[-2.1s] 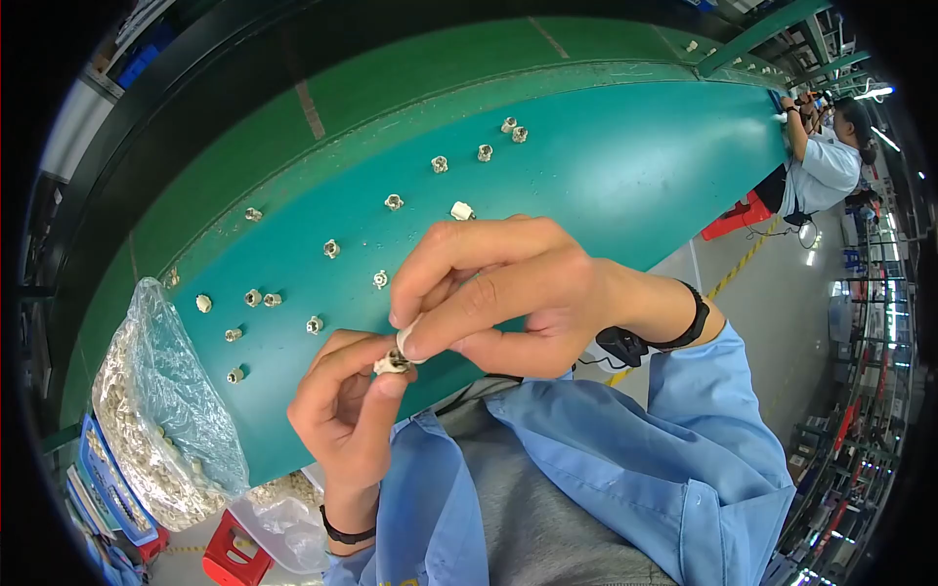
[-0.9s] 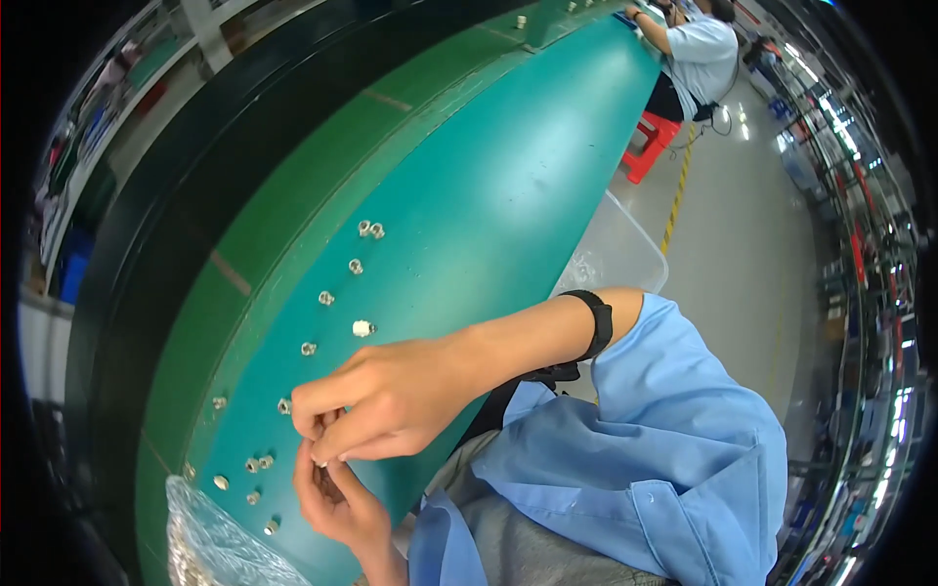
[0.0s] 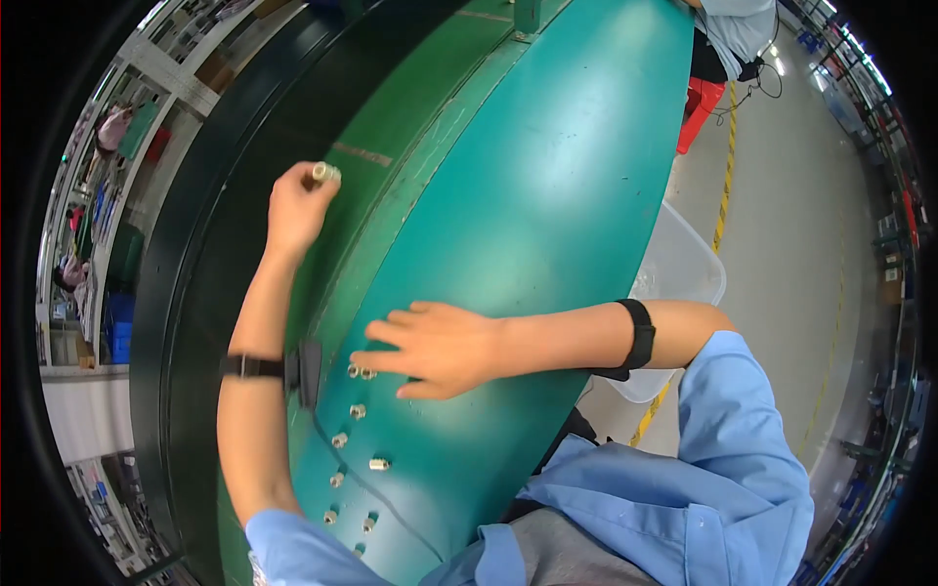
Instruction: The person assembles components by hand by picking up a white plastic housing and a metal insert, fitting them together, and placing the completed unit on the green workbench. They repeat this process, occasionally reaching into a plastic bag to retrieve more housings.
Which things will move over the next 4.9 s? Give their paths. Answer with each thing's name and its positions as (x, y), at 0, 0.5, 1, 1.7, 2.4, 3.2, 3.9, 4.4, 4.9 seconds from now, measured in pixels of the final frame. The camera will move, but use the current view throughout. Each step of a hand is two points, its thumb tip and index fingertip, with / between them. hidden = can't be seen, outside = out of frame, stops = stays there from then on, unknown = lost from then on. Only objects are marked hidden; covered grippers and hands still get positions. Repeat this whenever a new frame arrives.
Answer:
white socket body with metal insert: (319, 173) (438, 77) stops
white plastic housing cap: (331, 174) (437, 68) stops
white socket body with metal insert: (368, 372) (360, 373) (322, 575) outside outside outside (303, 225) (367, 143) (301, 243)
white plastic housing cap: hidden hidden hidden hidden outside outside (301, 212) (379, 139) (289, 251)
white socket body with metal insert: (353, 371) (353, 371) (353, 371) (353, 371) (353, 371) (353, 371) hidden hidden (346, 489)
left hand: (334, 184)/(328, 186) (342, 159)/(330, 140) (356, 556)/(327, 558) outside outside (374, 570)/(352, 558) (317, 226)/(312, 221) (374, 151)/(361, 150) (360, 495)/(333, 482)
right hand: (407, 393)/(370, 362) (378, 376)/(379, 364) (335, 556)/(331, 548) outside outside (365, 578)/(354, 573) (377, 385)/(355, 364) (392, 373)/(385, 362) (357, 481)/(355, 468)

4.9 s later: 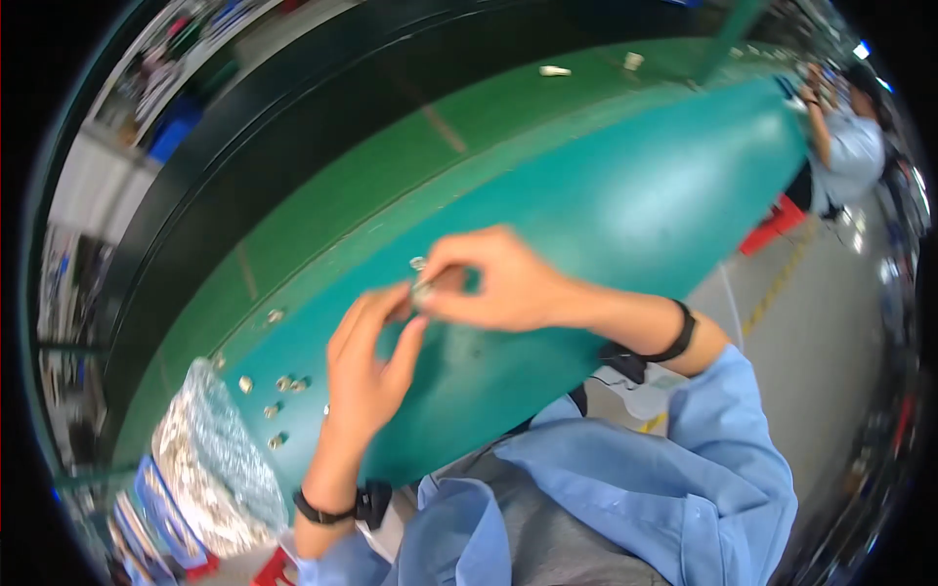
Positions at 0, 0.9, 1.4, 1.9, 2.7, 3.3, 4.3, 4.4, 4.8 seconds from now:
white socket body with metal insert: (563, 72) (585, 63) (592, 60) (598, 68) stops
white plastic housing cap: (548, 70) (583, 58) (595, 55) stops
white socket body with metal insert: (422, 296) (385, 361) (402, 352) (401, 357) (302, 540) (294, 560) (331, 491) (333, 489) (344, 472)
white plastic housing cap: hidden hidden hidden hidden hidden hidden (322, 488) (327, 489) (351, 466)
left hand: (419, 319)/(407, 286) (382, 365)/(379, 352) (409, 358)/(400, 346) (404, 359)/(401, 346) (310, 545)/(287, 532) (297, 568)/(279, 554) (305, 495)/(319, 469) (307, 493)/(321, 469) (334, 477)/(338, 457)
right hand: (434, 297)/(436, 286) (559, 65)/(576, 65) (592, 55)/(593, 60) (604, 49)/(605, 51) (267, 482)/(260, 479) (249, 492)/(245, 487) (334, 486)/(306, 496) (343, 481)/(313, 498) (366, 459)/(337, 475)

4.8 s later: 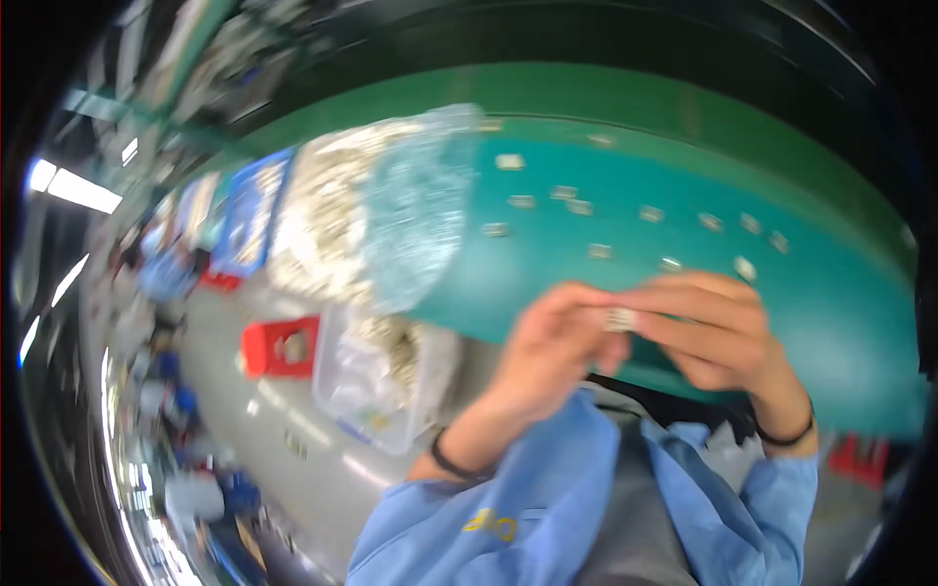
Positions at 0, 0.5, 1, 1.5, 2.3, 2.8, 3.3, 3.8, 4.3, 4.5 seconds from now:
white socket body with metal insert: (614, 319) (655, 297) (897, 293) (886, 204) hidden hidden hidden hidden hidden hidden
white plastic housing cap: (626, 319) (661, 295) (880, 277) (885, 201) hidden hidden hidden hidden hidden hidden
white socket body with metal insert: (750, 223) (750, 223) hidden hidden hidden (693, 223) (396, 322) (379, 348) (480, 302) (551, 311)
white plastic housing cap: hidden hidden hidden hidden hidden hidden hidden hidden (489, 292) (574, 311)
left hand: (593, 315)/(612, 301) (648, 313)/(651, 264) (778, 236)/(783, 220) (877, 207)/(876, 200) unknown
right hand: (655, 326)/(639, 316) (681, 308)/(667, 295) (798, 285)/(821, 247) (718, 257)/(726, 223) (739, 259)/(738, 234) (698, 230)/(683, 213) (408, 268)/(408, 264) (385, 265)/(375, 256) (497, 301)/(476, 280) (589, 320)/(570, 295)

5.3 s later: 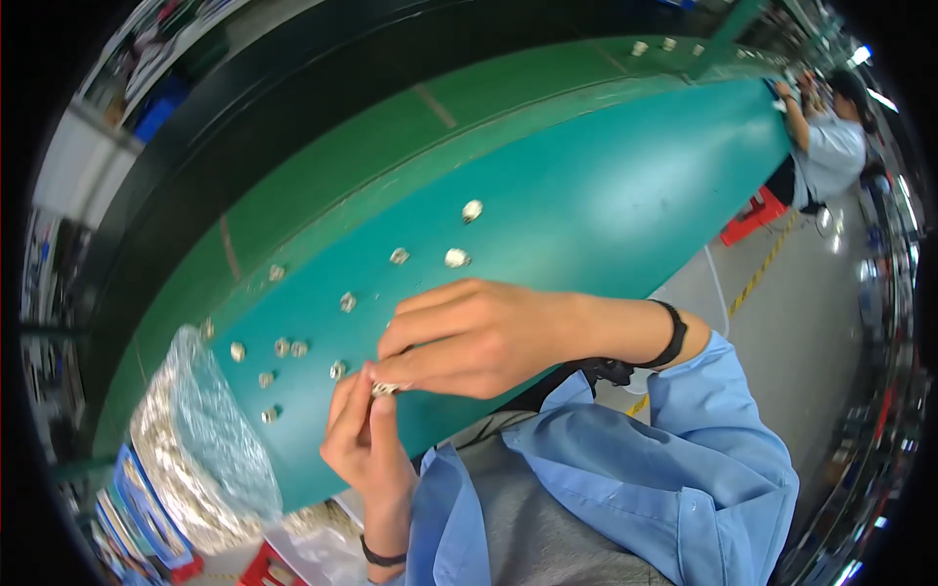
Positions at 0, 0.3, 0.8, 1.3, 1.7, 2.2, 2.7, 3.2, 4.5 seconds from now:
white socket body with metal insert: (383, 390) (387, 332) (435, 151) (517, 61) (542, 64) (545, 61) (545, 61) (545, 61) hidden
white plastic housing cap: (373, 361) (393, 320) (442, 139) (523, 57) (547, 58) (546, 53) (546, 53) (546, 53) hidden
left hand: (391, 395)/(370, 366) (399, 335)/(382, 314) (446, 153)/(441, 147) (522, 66)/(513, 62) (546, 73)/(534, 66) (407, 245)/(376, 191) (240, 511)/(233, 512) (236, 522)/(229, 512) (232, 495)/(229, 488)
right hand: (406, 383)/(388, 378) (430, 331)/(411, 307) (505, 172)/(497, 128) (529, 175)/(519, 156) (532, 184)/(524, 169) (392, 251)/(356, 243) (247, 494)/(203, 463) (226, 495)/(196, 483) (219, 459)/(218, 440)

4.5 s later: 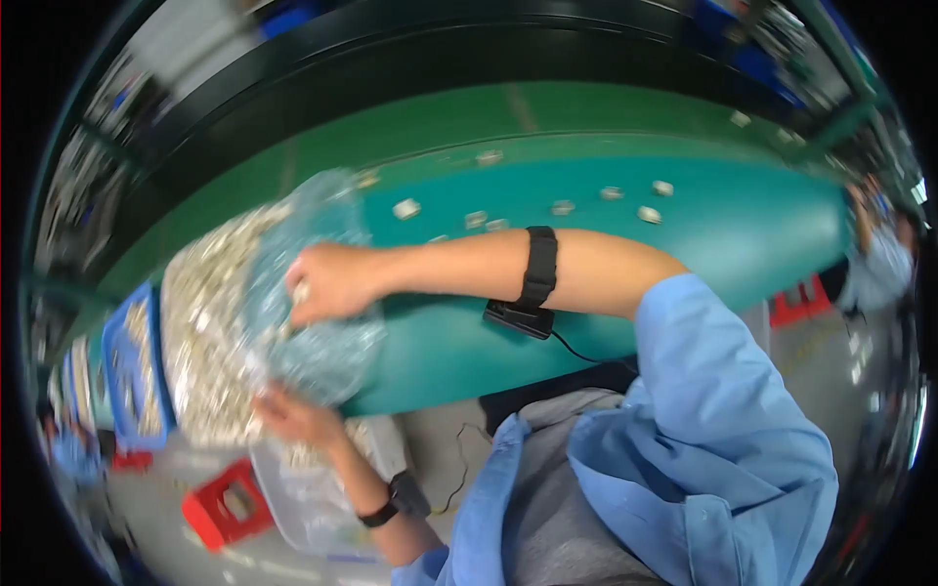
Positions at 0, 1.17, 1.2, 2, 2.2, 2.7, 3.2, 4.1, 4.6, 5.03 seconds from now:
handful of white housing caps: (299, 293) (703, 184) (702, 183) (703, 179) (702, 182) (702, 184) stops
left hand: (269, 388)/(265, 382) (462, 416)/(462, 405) (460, 417)/(462, 407) (462, 411)/(468, 404) (465, 412)/(472, 405) (458, 423)/(464, 418) (444, 429)/(452, 424) (448, 511)/(429, 518) (452, 501)/(433, 506) (430, 485)/(412, 484)
right hand: (300, 326)/(303, 307) (693, 183)/(695, 170) (693, 182)/(696, 169) (695, 177)/(694, 160) (695, 177)/(694, 159) (698, 176)/(696, 159) (707, 180)/(706, 161) (448, 357)/(447, 345) (454, 342)/(454, 338) (440, 377)/(444, 376)

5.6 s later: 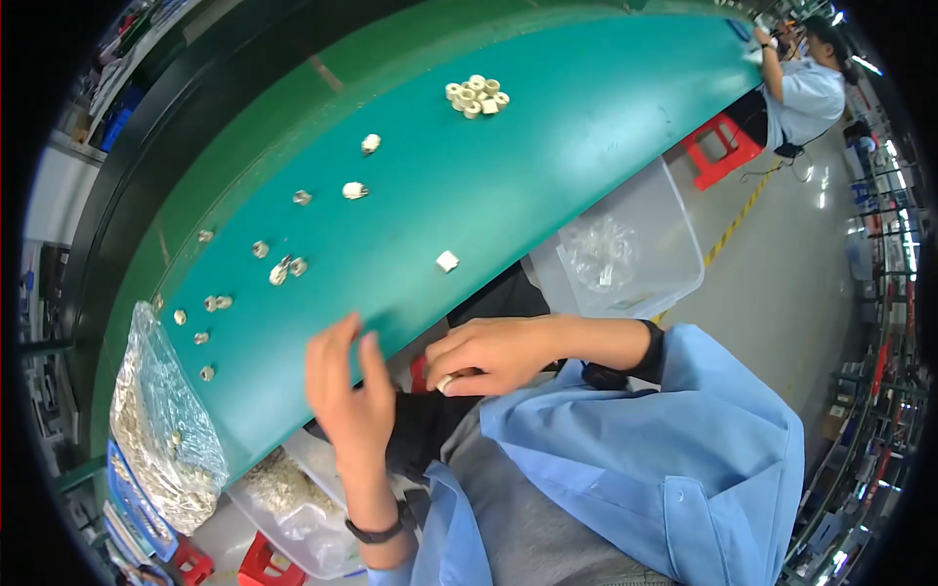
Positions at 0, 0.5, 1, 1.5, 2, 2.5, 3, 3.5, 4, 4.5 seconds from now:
white plastic housing cap: (447, 261) (427, 241) (390, 222) stops
white plastic housing cap: (446, 384) (487, 185) (436, 173) (438, 170) (414, 156) (413, 175) (394, 161) (366, 139) hidden hidden
white socket body: (353, 190) (353, 190) (353, 190) (353, 190) (346, 206) (312, 248) (288, 293) (298, 301) (351, 275) (345, 261)
small metal insert: (365, 192) (365, 192) (365, 192) (365, 192) (367, 197) (365, 211) (358, 209) (278, 242) (367, 193) (380, 191)
left hand: (366, 341)/(353, 320) (429, 267)/(429, 234) (401, 258)/(395, 214) (363, 208)/(341, 186) (353, 215)/(340, 191) (318, 255)/(305, 240) (283, 305)/(280, 288) (295, 311)/(287, 280) (349, 291)/(342, 279) (349, 278)/(340, 261)
right hand: (455, 397)/(444, 392) (487, 209)/(475, 195) (443, 188)/(427, 171) (442, 188)/(430, 171) (421, 176)/(409, 153) (422, 184)/(412, 167) (372, 215)/(368, 211) (312, 250)/(298, 248) (382, 193)/(372, 191) (393, 162)/(379, 156)

